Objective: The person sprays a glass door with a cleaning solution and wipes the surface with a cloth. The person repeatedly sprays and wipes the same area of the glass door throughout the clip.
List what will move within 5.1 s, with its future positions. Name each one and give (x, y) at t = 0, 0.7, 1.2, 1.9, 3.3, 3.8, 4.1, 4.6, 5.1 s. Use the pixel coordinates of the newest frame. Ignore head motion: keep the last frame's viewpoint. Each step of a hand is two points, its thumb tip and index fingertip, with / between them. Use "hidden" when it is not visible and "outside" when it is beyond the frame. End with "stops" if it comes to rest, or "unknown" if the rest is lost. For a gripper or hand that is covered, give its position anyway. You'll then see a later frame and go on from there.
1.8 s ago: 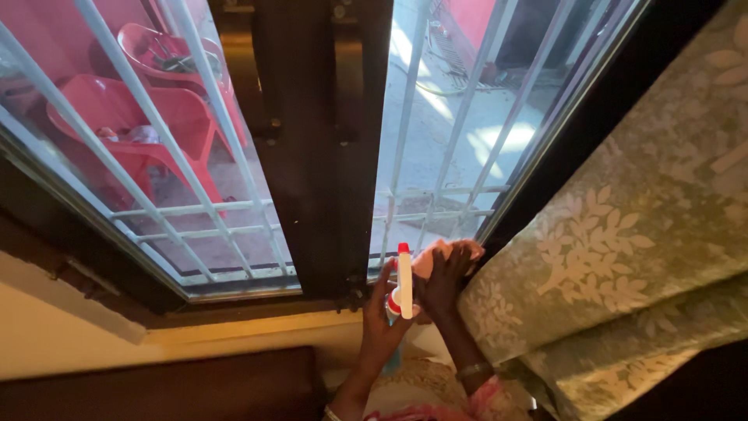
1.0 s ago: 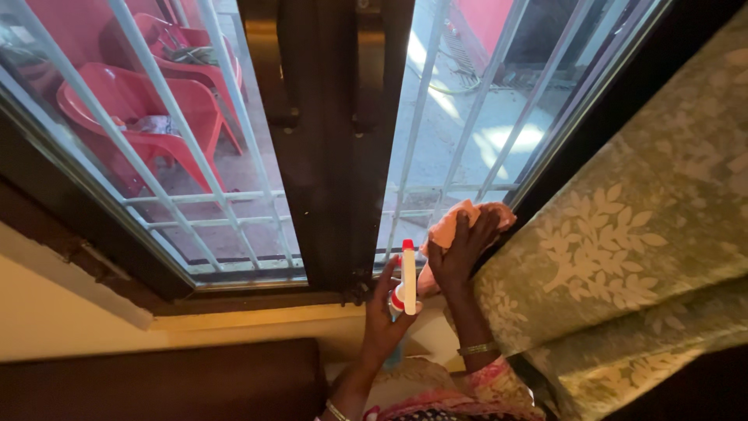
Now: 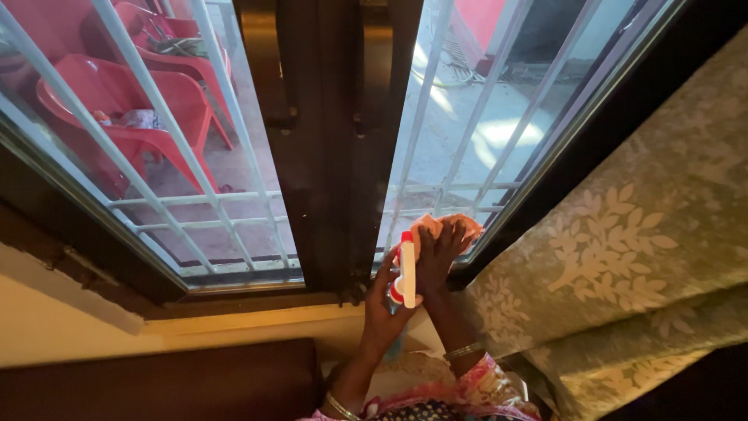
spray bottle with white and red trigger: (401, 297) (393, 300) (386, 304) (388, 301) (397, 304) (398, 307) (399, 309) (416, 323) (429, 344)
orange cleaning cloth: (445, 234) (435, 246) (424, 244) (423, 247) (453, 252) (459, 243) (470, 222) (448, 262) (414, 290)
left hand: (422, 299)/(395, 250) (414, 301)/(384, 251) (406, 304)/(379, 254) (408, 300)/(379, 252) (417, 306)/(391, 256) (417, 307)/(393, 258) (418, 310)/(393, 259) (436, 319)/(396, 262) (441, 330)/(412, 280)
right hand: (404, 247)/(423, 228) (402, 253)/(416, 234) (388, 256)/(399, 235) (387, 260)/(402, 235) (411, 266)/(440, 243) (420, 257)/(448, 232) (427, 234)/(460, 210) (431, 279)/(446, 254) (429, 304)/(422, 278)

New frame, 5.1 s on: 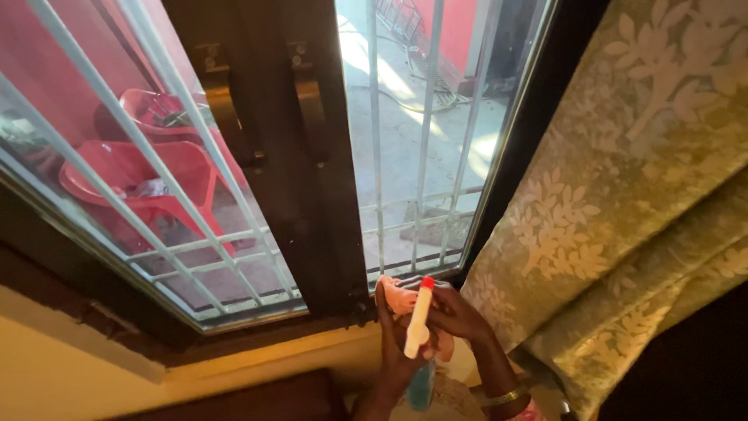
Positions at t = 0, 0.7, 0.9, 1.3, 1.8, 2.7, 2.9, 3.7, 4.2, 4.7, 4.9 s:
spray bottle with white and red trigger: (418, 345) (441, 310) (461, 293) (463, 305) (466, 296) (459, 289) (459, 282) (462, 261) (443, 271) (449, 267) (450, 265)
orange cleaning cloth: (401, 298) (406, 278) (409, 285) (392, 254) (393, 252) (390, 251) (389, 267) (397, 255) (399, 259) stops
left hand: (426, 329)/(396, 288) (462, 315)/(413, 272) (431, 315)/(410, 281) (412, 269)/(412, 251) (414, 256)/(410, 239) (410, 258)/(401, 238) (408, 269)/(401, 252) (448, 291)/(409, 245) (451, 297)/(429, 258) stops
right hand: (417, 309)/(407, 286) (434, 307)/(425, 261) (469, 286)/(454, 239) (455, 285)/(444, 244) (463, 279)/(450, 238) (454, 271)/(448, 233) (456, 272)/(449, 232) (469, 257)/(464, 215) (432, 284)/(449, 222) (434, 273)/(458, 229) (435, 276)/(454, 235)

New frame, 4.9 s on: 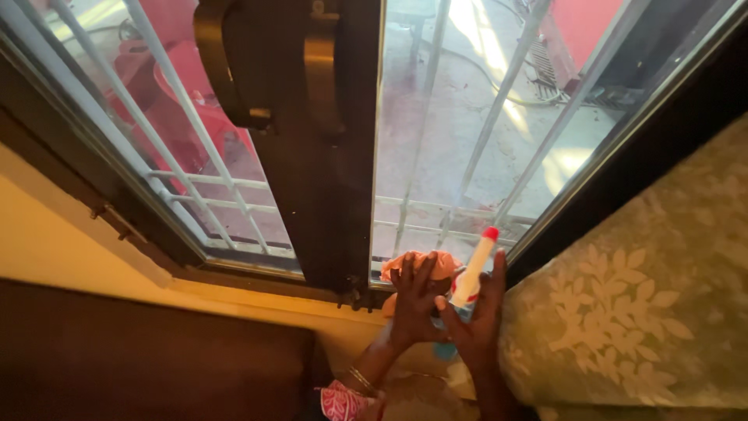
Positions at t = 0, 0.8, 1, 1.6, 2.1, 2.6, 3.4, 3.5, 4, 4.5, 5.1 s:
spray bottle with white and red trigger: (463, 299) (467, 332) (469, 328) (481, 331) (489, 335) (498, 339) (500, 336) (501, 339) (492, 334) stops
orange cleaning cloth: (417, 269) (403, 247) (408, 257) (426, 268) (440, 273) (450, 275) (449, 271) (452, 272) (454, 257) (459, 251) (465, 253)
left hand: (459, 327)/(449, 279) (424, 263)/(433, 246) (431, 271)/(439, 254) (449, 277)/(458, 264) (455, 284)/(467, 266) (467, 294)/(481, 278) (461, 288)/(479, 274) (467, 288)/(482, 274) (472, 266)/(494, 247) (475, 264)/(493, 244) (488, 266)/(497, 248)
right hand: (441, 305)/(482, 268) (463, 321)/(469, 293) (461, 320)/(465, 299) (472, 322)/(475, 300) (482, 328)/(488, 298) (491, 326)/(507, 287) (494, 333)/(517, 283) (493, 332)/(516, 283) (488, 333)/(498, 296) (483, 332)/(493, 295) (485, 326)/(495, 289)

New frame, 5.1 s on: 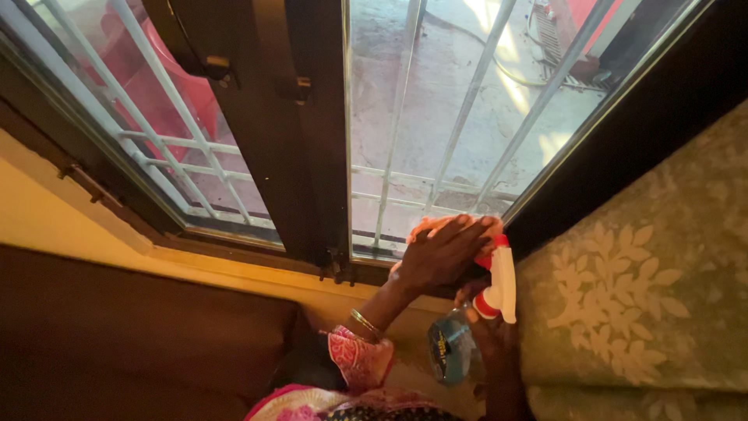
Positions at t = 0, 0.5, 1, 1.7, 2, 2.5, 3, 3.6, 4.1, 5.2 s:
spray bottle with white and red trigger: (472, 317) (470, 306) (467, 302) (464, 298) (454, 302) (454, 302) (466, 306) (469, 316) (481, 316) (481, 326)
orange cleaning cloth: (452, 235) (424, 242) (390, 236) (395, 241) (395, 235) (397, 241) (411, 244) (440, 250) (439, 254) (399, 232)
left hand: (475, 250)/(485, 232) (443, 252)/(450, 240) (411, 244)/(410, 224) (418, 249)/(420, 232) (419, 245)/(422, 226) (420, 252)/(423, 233) (431, 256)/(433, 239) (467, 264)/(471, 251) (454, 281)/(475, 262) (431, 239)/(403, 211)
right hand: (467, 310)/(480, 273) (466, 298)/(481, 261) (462, 292)/(481, 252) (458, 288)/(465, 265) (443, 290)/(458, 256) (442, 293)/(457, 258) (457, 298)/(467, 269) (461, 303)/(469, 271) (474, 312)/(482, 285) (474, 312)/(491, 270)

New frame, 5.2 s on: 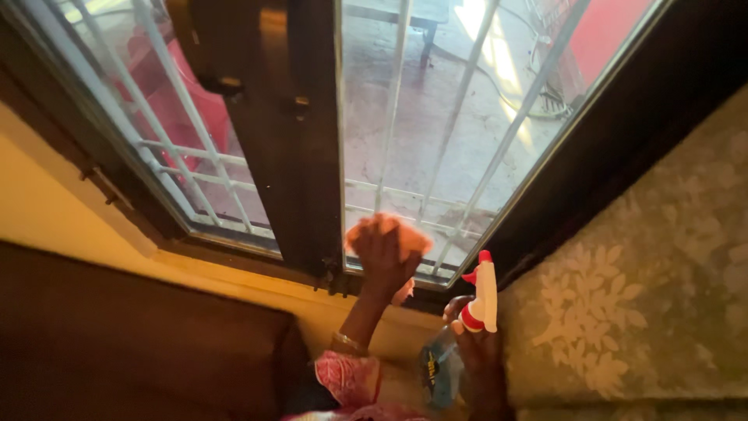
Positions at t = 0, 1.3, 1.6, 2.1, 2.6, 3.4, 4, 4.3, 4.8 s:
spray bottle with white and red trigger: (460, 331) (438, 334) (428, 338) (423, 327) (447, 324) (461, 334) (436, 348) (434, 345) (434, 322)
orange cleaning cloth: (388, 240) (412, 245) (386, 234) (387, 236) (389, 231) (386, 251) (382, 252) (391, 241) (387, 240)
left hand: (418, 248)/(393, 220) (436, 251)/(444, 233) (411, 246)/(406, 227) (412, 252)/(408, 231) (414, 246)/(408, 223) (414, 259)/(406, 231) (405, 266)/(408, 244) (416, 255)/(419, 232) (410, 257)/(414, 234)
right hand: (454, 317)/(472, 278) (434, 323)/(457, 292) (425, 326)/(434, 312) (421, 314)/(428, 301) (440, 308)/(445, 292) (453, 321)/(455, 304) (430, 330)/(432, 316) (430, 324)/(435, 313) (437, 302)/(442, 290)

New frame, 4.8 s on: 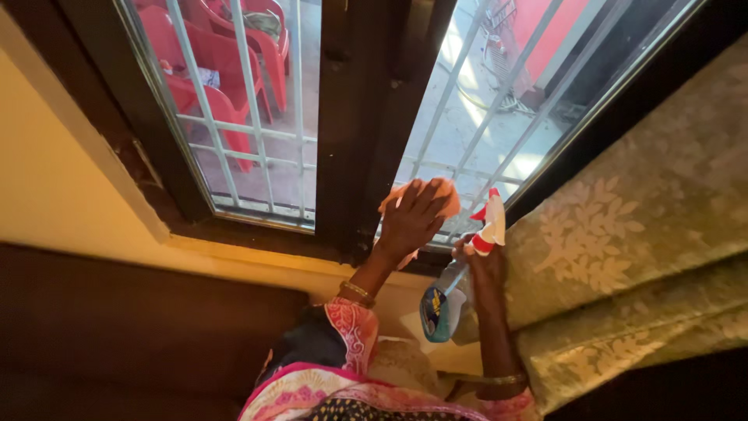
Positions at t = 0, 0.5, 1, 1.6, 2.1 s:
spray bottle with white and red trigger: (465, 267) (470, 276) (475, 276) (489, 285) (485, 285)
orange cleaning cloth: (420, 201) (421, 196) (416, 197) (433, 212) (441, 202)
left hand: (440, 215)/(445, 193) (443, 208)/(442, 182) (440, 209)/(432, 182) (447, 224)/(447, 201) (453, 217)/(460, 196)
right hand: (468, 249)/(469, 241) (468, 258)/(470, 249) (471, 261)/(472, 252) (482, 270)/(481, 260) (480, 271)/(479, 260)

